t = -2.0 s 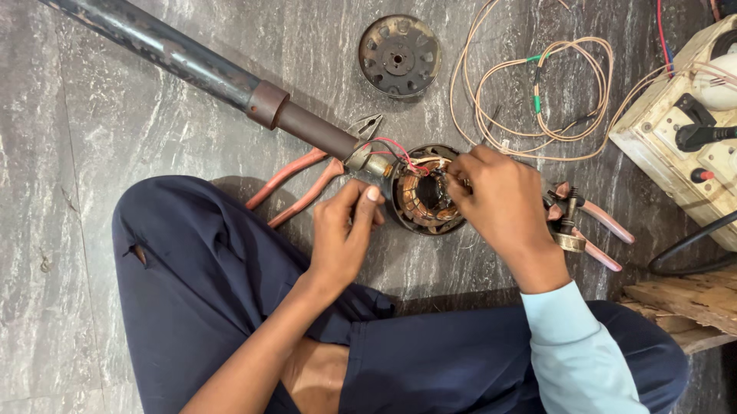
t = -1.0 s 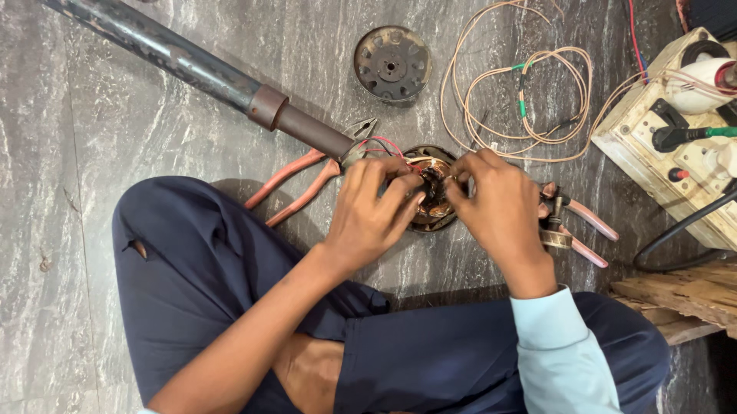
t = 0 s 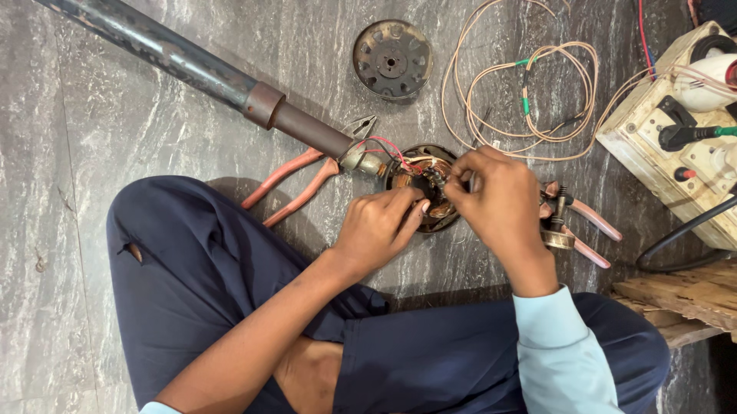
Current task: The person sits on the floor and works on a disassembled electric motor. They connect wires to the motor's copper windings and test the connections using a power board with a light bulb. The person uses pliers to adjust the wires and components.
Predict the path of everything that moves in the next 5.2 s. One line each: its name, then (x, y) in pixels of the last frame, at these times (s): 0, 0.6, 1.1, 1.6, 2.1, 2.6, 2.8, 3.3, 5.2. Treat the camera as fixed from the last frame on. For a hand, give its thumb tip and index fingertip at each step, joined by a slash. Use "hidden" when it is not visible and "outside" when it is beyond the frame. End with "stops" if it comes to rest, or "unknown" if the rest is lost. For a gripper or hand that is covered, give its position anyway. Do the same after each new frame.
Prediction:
beige test lead wire with green tape: (526, 99) (526, 99) (526, 99) (510, 100) (488, 106) (556, 113) (540, 125) (557, 134) hidden
left hand: (424, 205)/(416, 201) (424, 204)/(418, 199) (418, 206)/(413, 199) (418, 235)/(416, 228) (414, 228)/(411, 217) (445, 136)/(458, 135) (532, 110)/(517, 123) (502, 102)/(511, 124) unknown
right hand: (452, 182)/(457, 177) (441, 179)/(448, 171) (441, 179)/(446, 171) (516, 46)/(512, 58) (476, 38)/(485, 40) (577, 93)/(573, 99) (518, 183)/(529, 167) (736, 103)/(696, 120) outside

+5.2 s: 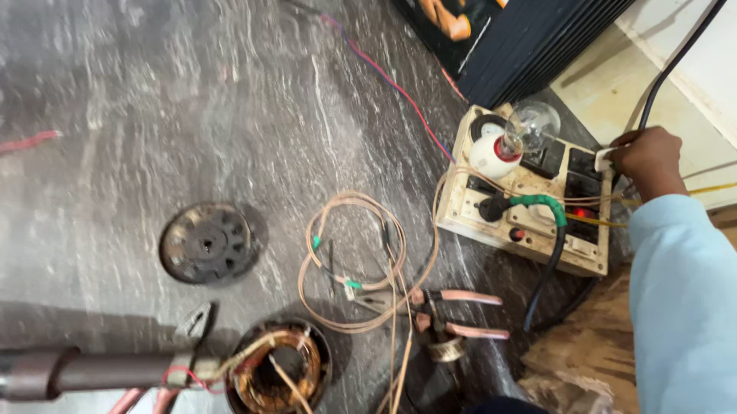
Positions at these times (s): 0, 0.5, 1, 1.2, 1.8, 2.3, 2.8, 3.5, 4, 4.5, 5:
beige test lead wire with green tape: hidden hidden (337, 296) (317, 307) (323, 373) (319, 411) (331, 387) (338, 345) (331, 338) stops
small white plug with green tape: (603, 160) (597, 160) (589, 185) (584, 201) (548, 316) hidden hidden hidden hidden hidden hidden
right hand: (602, 153)/(615, 143) (598, 149)/(600, 145) (591, 155)/(610, 154) (577, 157)/(592, 159) outside outside (377, 378)/(379, 365) (344, 363)/(351, 355) stops

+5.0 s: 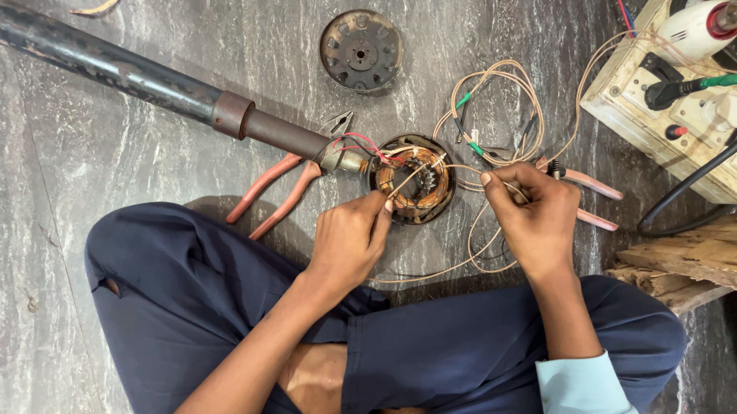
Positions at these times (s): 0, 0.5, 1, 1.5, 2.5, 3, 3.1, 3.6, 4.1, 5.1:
right hand: (489, 175)/(493, 179) (488, 175)/(492, 180) (481, 179)/(485, 182) (474, 182)/(478, 182) stops

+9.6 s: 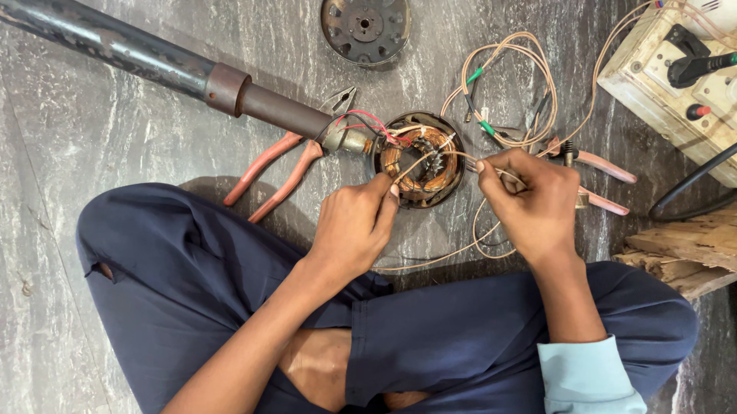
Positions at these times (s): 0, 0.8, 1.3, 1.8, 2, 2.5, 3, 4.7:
beige test lead wire with green tape: (497, 127) (501, 134) (511, 124) (517, 119) (519, 117) (513, 91) (530, 93) (510, 45)
left hand: (394, 191)/(388, 196) (402, 205)/(413, 213) (479, 217)/(493, 183) (574, 210)/(592, 179) (623, 209)/(642, 175) outside outside outside
right hand: (483, 163)/(488, 166) (572, 170)/(565, 164) (540, 206)/(554, 195) (594, 186)/(607, 197) (647, 183)/(656, 196) outside outside outside

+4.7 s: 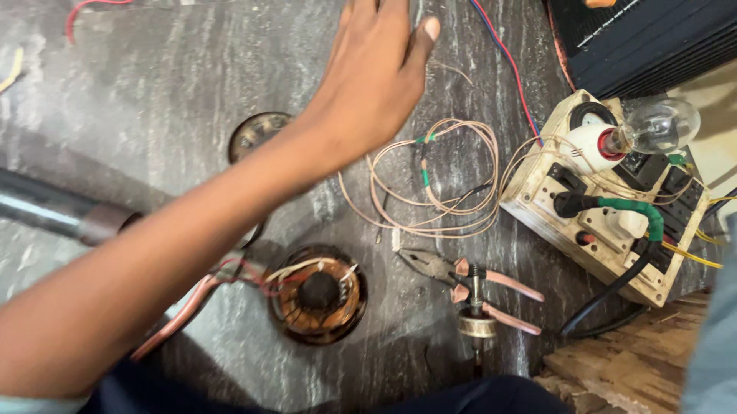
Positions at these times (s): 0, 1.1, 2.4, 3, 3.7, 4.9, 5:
left hand: (433, 24)/outside (293, 376)/(293, 364) (319, 336)/(320, 301) (324, 321)/(329, 291) (324, 312)/(326, 292) stops
right hand: (679, 183)/(686, 168) (335, 328)/(355, 302) (347, 311)/(357, 300) (352, 312)/(363, 298) stops

